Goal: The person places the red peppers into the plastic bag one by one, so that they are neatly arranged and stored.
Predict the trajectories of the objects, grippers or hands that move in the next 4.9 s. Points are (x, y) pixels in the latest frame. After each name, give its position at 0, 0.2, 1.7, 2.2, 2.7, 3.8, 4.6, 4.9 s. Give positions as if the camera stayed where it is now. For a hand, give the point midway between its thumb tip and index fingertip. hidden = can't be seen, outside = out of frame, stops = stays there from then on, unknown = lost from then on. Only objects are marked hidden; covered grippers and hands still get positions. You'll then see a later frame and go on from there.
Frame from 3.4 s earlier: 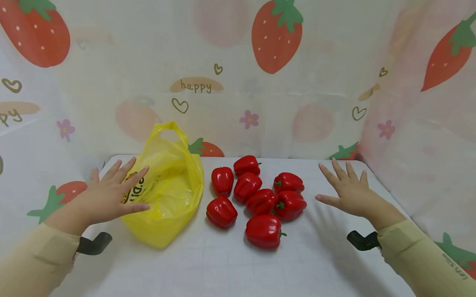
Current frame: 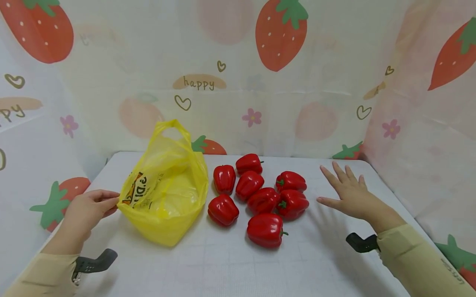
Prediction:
red bell pepper: (293, 205) (293, 205) (293, 205) (293, 205) (292, 204) (294, 201) (279, 169) (262, 160)

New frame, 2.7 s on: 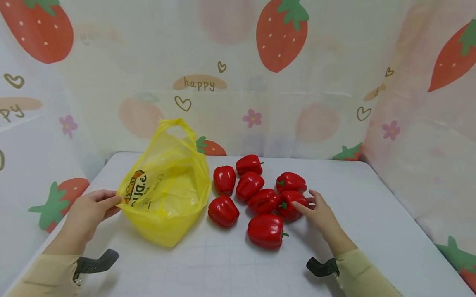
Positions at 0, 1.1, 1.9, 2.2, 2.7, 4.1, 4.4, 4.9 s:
red bell pepper: (292, 205) (295, 202) (280, 170) (263, 161) (234, 156) (180, 193) (180, 199) (181, 202)
right hand: (294, 193) (293, 194) (278, 166) (261, 159) (235, 156) (183, 186) (183, 193) (183, 198)

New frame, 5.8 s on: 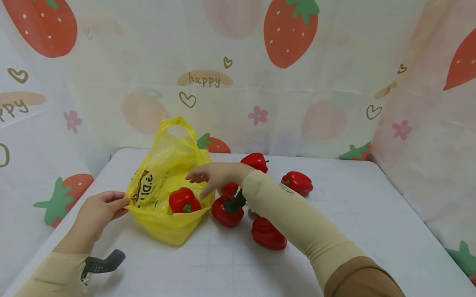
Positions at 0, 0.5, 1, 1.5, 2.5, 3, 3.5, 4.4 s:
right hand: (193, 186) (215, 179) (248, 177) (278, 172) (296, 175) (293, 180) (294, 184) (297, 179)

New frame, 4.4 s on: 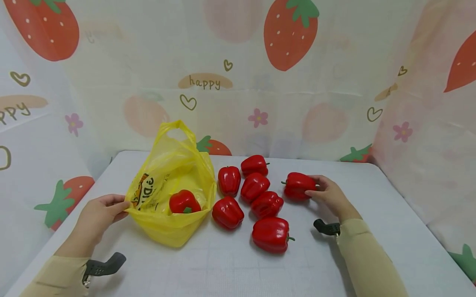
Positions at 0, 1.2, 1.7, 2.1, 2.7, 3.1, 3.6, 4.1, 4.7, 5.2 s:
red bell pepper: (300, 186) (289, 163) (266, 152) (240, 147) (203, 163) (186, 172) (184, 175) (191, 174) (194, 181) (196, 184)
right hand: (298, 181) (289, 159) (268, 148) (244, 144) (210, 157) (193, 165) (191, 168) (197, 169) (202, 176) (203, 173)

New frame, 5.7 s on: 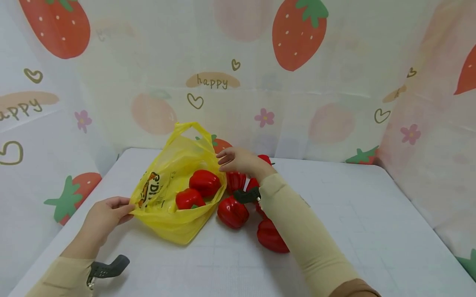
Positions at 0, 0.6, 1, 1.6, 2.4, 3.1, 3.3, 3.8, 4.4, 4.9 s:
red bell pepper: (271, 237) (271, 237) (271, 237) (271, 237) (271, 237) (271, 237) (280, 238) (279, 237) (281, 232) (278, 211)
right hand: (217, 163) (244, 154) (259, 159) (273, 181) (280, 211) (274, 224) (273, 226) (273, 228) (278, 223) (278, 205)

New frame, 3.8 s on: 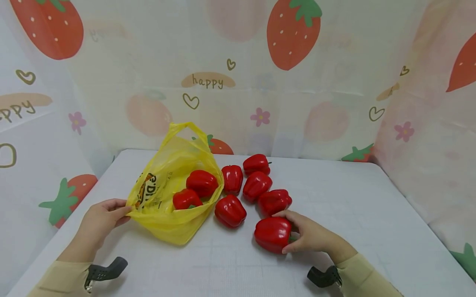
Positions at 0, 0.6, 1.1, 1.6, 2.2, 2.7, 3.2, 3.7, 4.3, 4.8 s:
red bell pepper: (273, 234) (275, 231) (272, 210) (247, 182) (220, 165) (190, 166) (165, 184) (154, 201) (154, 208) (156, 210)
right hand: (270, 227) (275, 221) (274, 204) (251, 178) (223, 162) (196, 162) (173, 179) (163, 194) (161, 202) (167, 200)

